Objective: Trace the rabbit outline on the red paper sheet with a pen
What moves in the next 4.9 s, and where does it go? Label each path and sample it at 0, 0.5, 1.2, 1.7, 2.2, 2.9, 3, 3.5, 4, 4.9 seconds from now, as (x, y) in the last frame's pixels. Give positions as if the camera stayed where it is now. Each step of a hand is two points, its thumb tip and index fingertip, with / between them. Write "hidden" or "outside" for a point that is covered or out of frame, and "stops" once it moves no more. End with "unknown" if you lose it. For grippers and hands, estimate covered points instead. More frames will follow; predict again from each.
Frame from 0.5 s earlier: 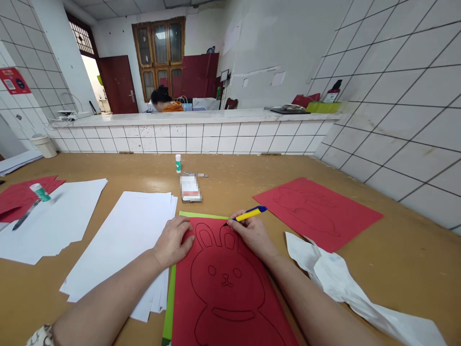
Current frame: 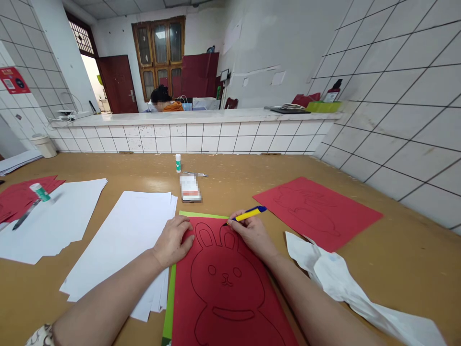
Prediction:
left hand: (190, 234)/(193, 232) (190, 235)/(193, 232) (200, 221)/(201, 226) (194, 217)/(196, 221) (193, 227)/(195, 229) (192, 223)/(192, 228) (192, 224)/(192, 228) (197, 234)/(200, 234) (195, 235)/(200, 236) (192, 237)/(199, 235)
right hand: (229, 219)/(231, 222) (228, 220)/(230, 223) (231, 215)/(234, 218) (233, 216)/(236, 218) (232, 216)/(235, 219) (230, 214)/(234, 218) (231, 215)/(235, 218) (235, 215)/(238, 218) (235, 218)/(238, 220) (239, 219)/(240, 221)

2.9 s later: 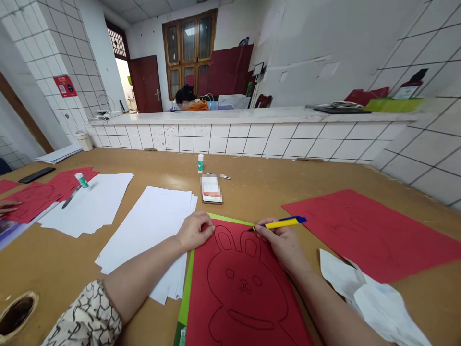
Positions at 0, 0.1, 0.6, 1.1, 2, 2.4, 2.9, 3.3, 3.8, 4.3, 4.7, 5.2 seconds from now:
left hand: (211, 226)/(211, 231) (211, 228)/(211, 231) (216, 238)/(219, 238) (214, 239)/(219, 240) (210, 240)/(218, 240) stops
right hand: (254, 223)/(259, 227) (255, 224)/(259, 228) (259, 225)/(263, 228) (259, 228)/(262, 230) (264, 230)/(265, 232) (263, 230)/(264, 232) (261, 230)/(262, 233) (261, 231)/(261, 232) stops

